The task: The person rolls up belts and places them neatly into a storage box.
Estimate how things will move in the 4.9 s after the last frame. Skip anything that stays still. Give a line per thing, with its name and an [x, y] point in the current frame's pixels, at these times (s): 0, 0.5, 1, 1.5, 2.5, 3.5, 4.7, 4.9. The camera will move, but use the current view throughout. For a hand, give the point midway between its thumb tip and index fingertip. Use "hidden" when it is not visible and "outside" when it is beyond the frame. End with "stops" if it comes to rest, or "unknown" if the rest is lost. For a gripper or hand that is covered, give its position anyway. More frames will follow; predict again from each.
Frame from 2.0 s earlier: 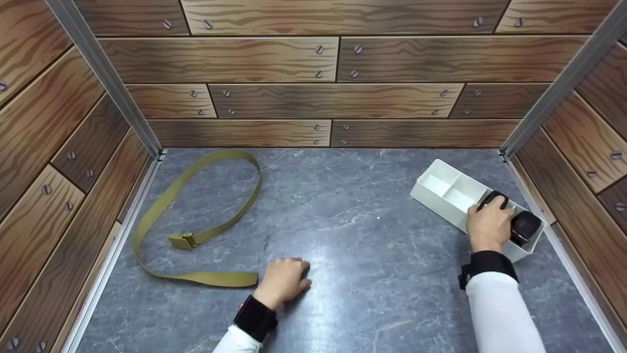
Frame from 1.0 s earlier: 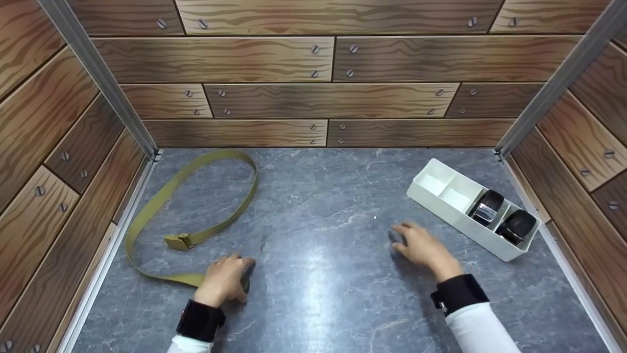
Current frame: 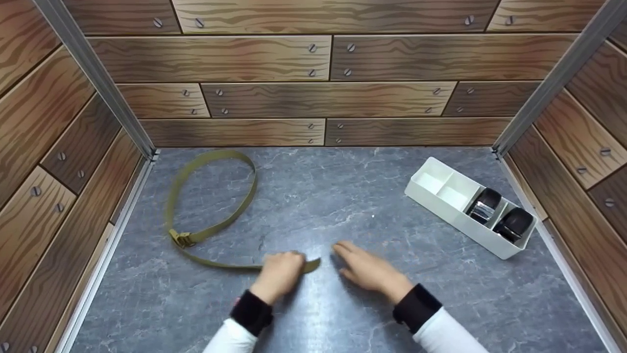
olive green canvas belt: [188, 170] [196, 171] [202, 182] [198, 182] [196, 180] [221, 192] [233, 192] [233, 192]
left hand: [308, 268] [313, 265] [237, 230] [254, 236] [322, 269] [304, 264] [327, 280] [330, 279]
right hand: [345, 259] [352, 269] [403, 252] [390, 256] [334, 249] [411, 226] [354, 245] [351, 248]

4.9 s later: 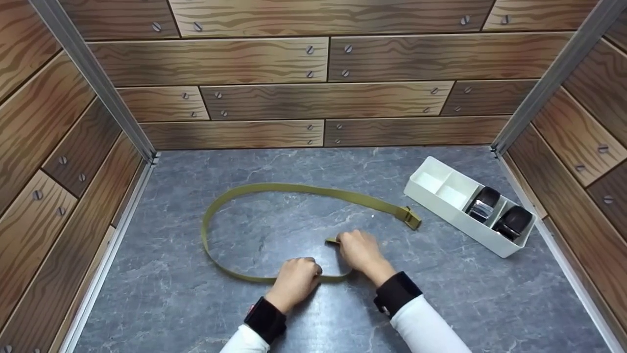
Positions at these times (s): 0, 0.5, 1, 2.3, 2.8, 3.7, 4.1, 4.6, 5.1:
olive green canvas belt: [232, 193] [233, 193] [236, 193] [238, 200] [237, 201] [237, 201] [242, 204] stops
left hand: [330, 279] [320, 255] [317, 255] [324, 265] [316, 255] [320, 258] [317, 251] stops
right hand: [351, 248] [335, 246] [339, 252] [340, 248] [334, 257] [333, 247] [328, 248] [326, 252] [331, 258]

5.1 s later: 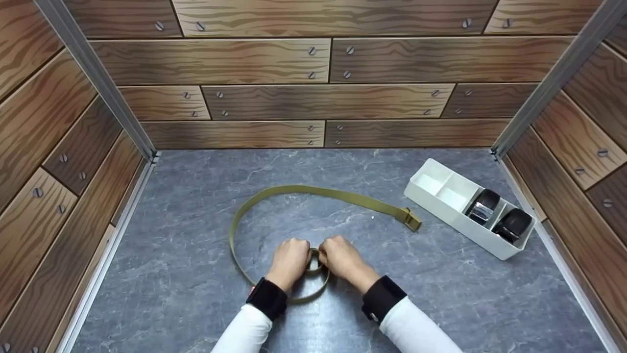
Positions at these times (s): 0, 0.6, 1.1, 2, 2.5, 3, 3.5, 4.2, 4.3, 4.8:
olive green canvas belt: [245, 206] [247, 210] [253, 215] [304, 220] [302, 214] [317, 207] [333, 224] [351, 216] stops
left hand: [314, 255] [317, 257] [311, 258] [287, 250] [307, 253] [319, 255] [305, 254] [295, 258] [293, 256] [293, 253]
right hand: [331, 259] [325, 257] [362, 212] [424, 219] [351, 217] [313, 232] [349, 223] [371, 215] stops

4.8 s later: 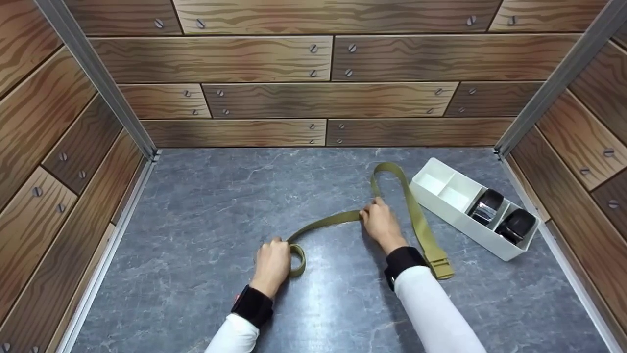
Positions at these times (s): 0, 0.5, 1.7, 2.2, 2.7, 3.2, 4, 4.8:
olive green canvas belt: [351, 216] [350, 215] [333, 194] [334, 198] [335, 200] [332, 202] [332, 205] [332, 209]
left hand: [294, 253] [297, 252] [304, 252] [306, 256] stops
right hand: [369, 216] [322, 248] [322, 262] [322, 257] [322, 261] [325, 266] stops

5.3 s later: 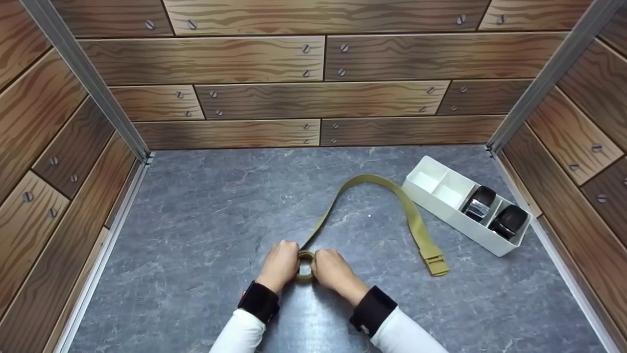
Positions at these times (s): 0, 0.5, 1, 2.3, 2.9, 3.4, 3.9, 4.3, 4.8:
olive green canvas belt: [327, 211] [325, 212] [322, 215] [320, 220] [318, 222] [317, 224] [323, 228] [321, 233] [319, 235]

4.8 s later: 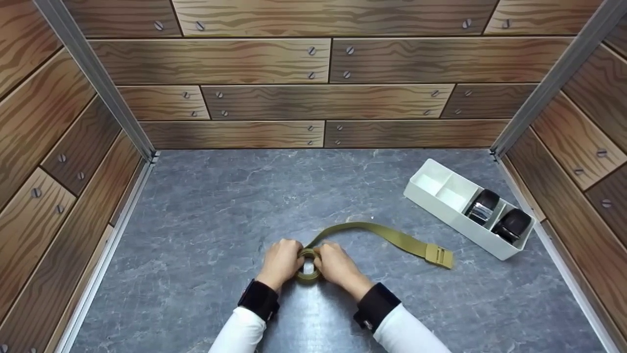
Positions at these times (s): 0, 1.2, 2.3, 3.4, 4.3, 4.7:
olive green canvas belt: [322, 236] [320, 242] [319, 247] [318, 252] stops
right hand: [324, 261] [326, 261] [327, 260] [327, 262] [372, 246] [373, 237]

